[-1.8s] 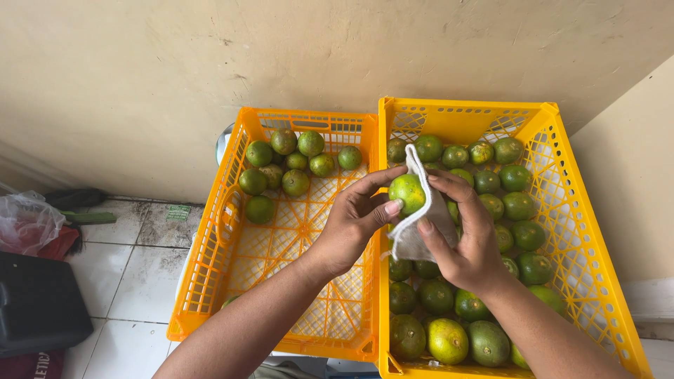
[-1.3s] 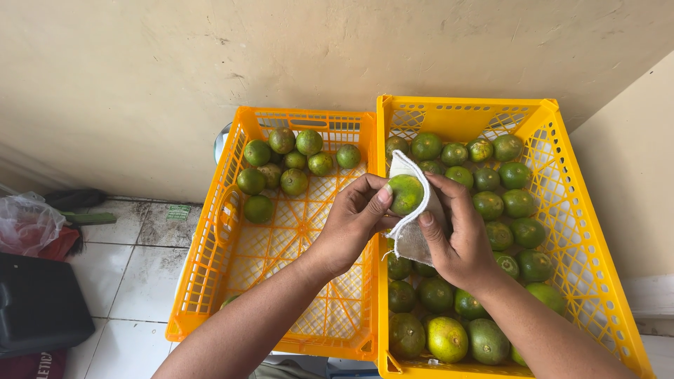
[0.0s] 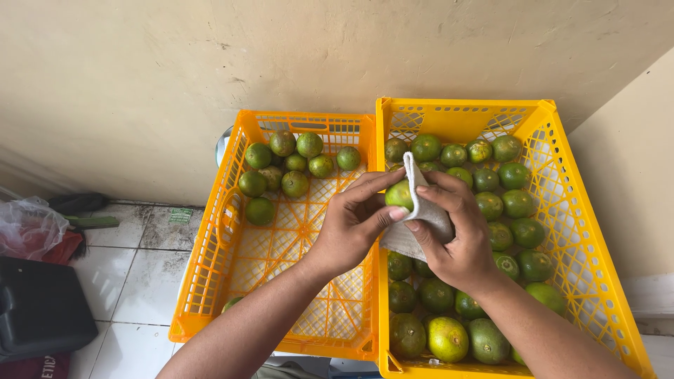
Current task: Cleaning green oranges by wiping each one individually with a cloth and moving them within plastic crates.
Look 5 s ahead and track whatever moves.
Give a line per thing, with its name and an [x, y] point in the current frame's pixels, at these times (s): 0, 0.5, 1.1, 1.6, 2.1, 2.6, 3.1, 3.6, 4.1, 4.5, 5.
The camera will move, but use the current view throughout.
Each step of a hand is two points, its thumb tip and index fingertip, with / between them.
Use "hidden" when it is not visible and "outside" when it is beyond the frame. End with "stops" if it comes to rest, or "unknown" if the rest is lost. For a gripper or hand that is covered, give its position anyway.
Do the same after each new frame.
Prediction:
white cloth: [421, 216] [415, 222] [410, 233] [418, 222] [414, 234] [421, 227] [418, 220] [418, 227] [421, 217] [421, 218] [422, 233]
left hand: [403, 207]/[401, 170] [398, 207]/[394, 179] [392, 191]/[395, 190] [404, 208]/[405, 176] [396, 197]/[396, 180] [404, 211]/[413, 180] [389, 202]/[393, 188] [390, 195]/[398, 174] [402, 209]/[398, 180] [396, 206]/[398, 174] [396, 207]/[401, 176]
right hand: [413, 219]/[421, 185] [413, 221]/[419, 181] [402, 225]/[406, 186] [413, 219]/[420, 180] [410, 224]/[410, 185] [417, 213]/[418, 177] [407, 219]/[410, 177] [412, 212]/[412, 172] [408, 215]/[413, 175] [409, 214]/[414, 175] [426, 205]/[413, 171]

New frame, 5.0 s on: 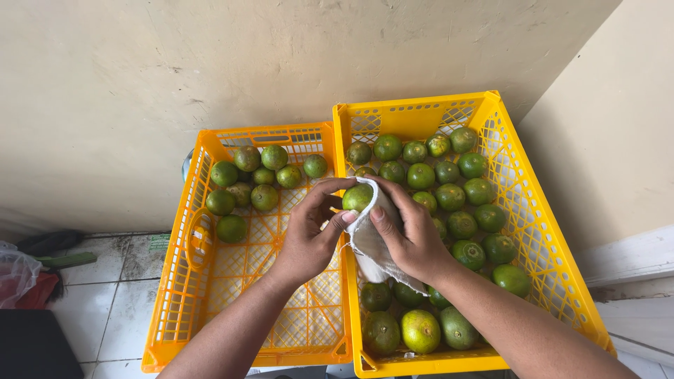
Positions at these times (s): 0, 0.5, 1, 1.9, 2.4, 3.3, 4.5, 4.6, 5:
white cloth: [375, 234] [370, 228] [370, 231] [376, 246] [370, 226] [375, 240] [376, 256] [375, 257] [384, 230]
left hand: [353, 210]/[354, 181] [355, 212]/[359, 182] [338, 196]/[349, 183] [349, 205]/[358, 183] [347, 210]/[352, 175] [363, 219]/[357, 188] [351, 202]/[369, 192] [349, 200]/[365, 192] [358, 210]/[359, 183]
right hand: [374, 206]/[361, 175] [362, 219]/[362, 178] [360, 221]/[364, 176] [363, 221]/[359, 189] [353, 226]/[361, 176] [377, 205]/[358, 178] [366, 217]/[351, 192] [360, 216]/[349, 189] [363, 215]/[371, 162]

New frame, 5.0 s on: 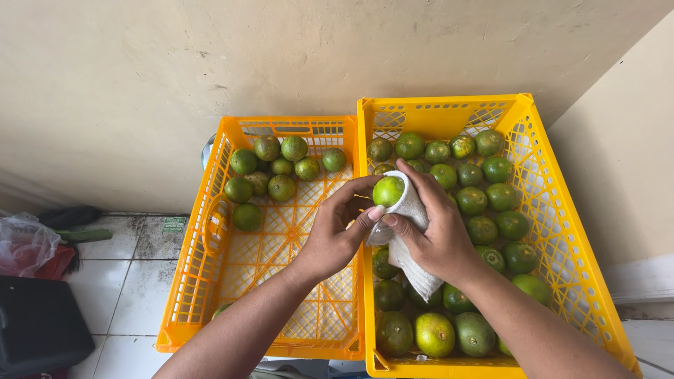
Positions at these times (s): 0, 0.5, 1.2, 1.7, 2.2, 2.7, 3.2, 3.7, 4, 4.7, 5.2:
green orange: [389, 192] [377, 204] [380, 198] [372, 210] [381, 199] [375, 211] [381, 192] [384, 197] stops
white cloth: [409, 230] [395, 224] [397, 239] [384, 231] [397, 227] [391, 236] [397, 223] [393, 238] [390, 229] [395, 231] [396, 232]
left hand: [382, 207]/[385, 179] [364, 191]/[371, 192] [365, 194]/[376, 177] [364, 188]/[370, 192] [375, 205]/[383, 178] [372, 198]/[375, 182] [367, 193]/[373, 178] [381, 208]/[385, 174] [373, 191]/[377, 176] [375, 193]/[383, 179] [383, 206]/[385, 177]
right hand: [388, 212]/[399, 159] [374, 228]/[381, 172] [386, 217]/[390, 166] [367, 234]/[368, 179] [384, 218]/[392, 161] [370, 236]/[380, 177] [386, 215]/[400, 161] [404, 209]/[397, 162] [390, 216]/[401, 178] [390, 215]/[394, 178] [401, 207]/[400, 177]

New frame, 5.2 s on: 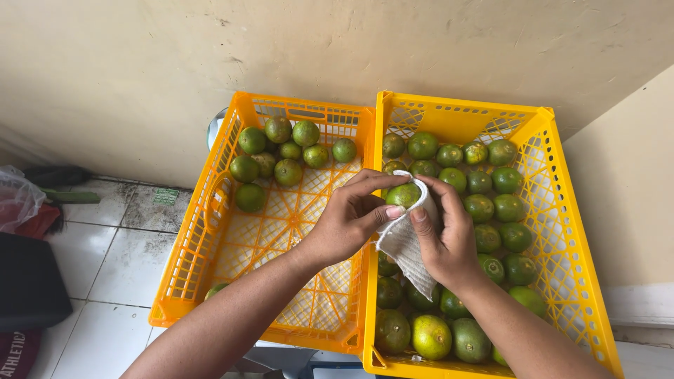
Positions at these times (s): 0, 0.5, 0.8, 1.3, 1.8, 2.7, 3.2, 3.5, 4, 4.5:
left hand: [399, 206]/[404, 176] [389, 191]/[400, 177] [393, 208]/[397, 184] [396, 204]/[421, 186] [391, 195]/[392, 182] [393, 204]/[403, 180] [388, 198]/[395, 183] [386, 192]/[401, 175] [373, 179]/[389, 183] [385, 185]/[398, 175]
right hand: [418, 208]/[419, 178] [400, 220]/[419, 180] [417, 208]/[422, 174] [413, 214]/[414, 182] [392, 226]/[413, 188] [404, 222]/[415, 183] [395, 225]/[413, 184] [409, 218]/[416, 176] [419, 212]/[415, 188] [401, 218]/[413, 180]

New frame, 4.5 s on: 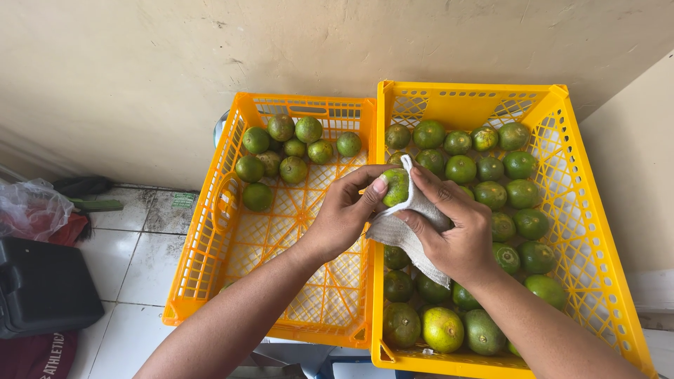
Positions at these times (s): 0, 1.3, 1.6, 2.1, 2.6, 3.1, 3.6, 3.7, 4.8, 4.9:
white cloth: [410, 221] [414, 229] [407, 223] [413, 240] [414, 221] [410, 231] [412, 226] [415, 232] [410, 218] [410, 218]
left hand: [385, 176]/[399, 166] [399, 199]/[413, 174] [382, 193]/[389, 182] [398, 200]/[413, 180] [376, 171]/[397, 166] [391, 194]/[397, 165] [395, 197]/[402, 181] [397, 201]/[400, 171] [387, 185]/[400, 169] [390, 189]/[402, 169]
right hand: [402, 210]/[412, 170] [430, 200]/[417, 166] [396, 219]/[406, 176] [412, 207]/[413, 170] [401, 215]/[413, 180] [415, 204]/[420, 163] [409, 205]/[412, 162] [422, 197]/[413, 161] [399, 213]/[411, 165] [401, 212]/[414, 164]

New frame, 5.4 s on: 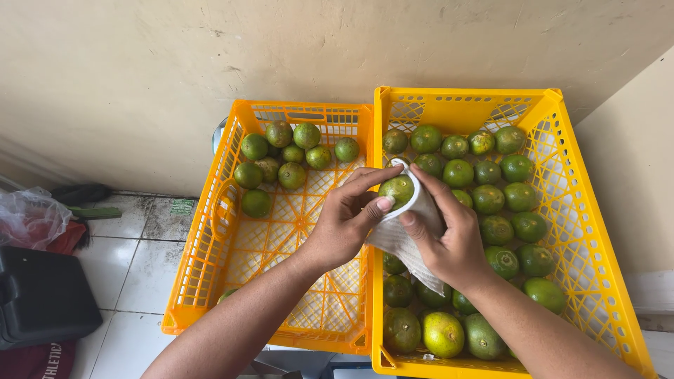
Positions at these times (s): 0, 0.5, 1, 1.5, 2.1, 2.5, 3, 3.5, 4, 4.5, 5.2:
green orange: [397, 193] [399, 192] [395, 192] [395, 189] [391, 186] [340, 153] [358, 181] [354, 182] [383, 185] [394, 197] [399, 194]
white cloth: [408, 228] [408, 234] [407, 221] [409, 225] [405, 207] [363, 229] [381, 237] [381, 236] [387, 243] stops
left hand: [388, 196]/[396, 167] [391, 201]/[399, 179] [377, 182]/[396, 172] [394, 201]/[386, 164] [393, 204]/[385, 169] [336, 154]/[326, 136] [359, 173]/[350, 166] [354, 176]/[350, 167] [373, 170]/[379, 179] [372, 179]/[396, 180] [406, 217]/[389, 178]
right hand: [407, 214]/[413, 167] [409, 210]/[412, 166] [401, 216]/[415, 170] [409, 206]/[415, 171] [409, 200]/[409, 156] [371, 244]/[356, 214] [393, 217]/[385, 195] [380, 231]/[378, 189] [397, 216]/[403, 169] [402, 211]/[400, 172] [415, 199]/[404, 170]

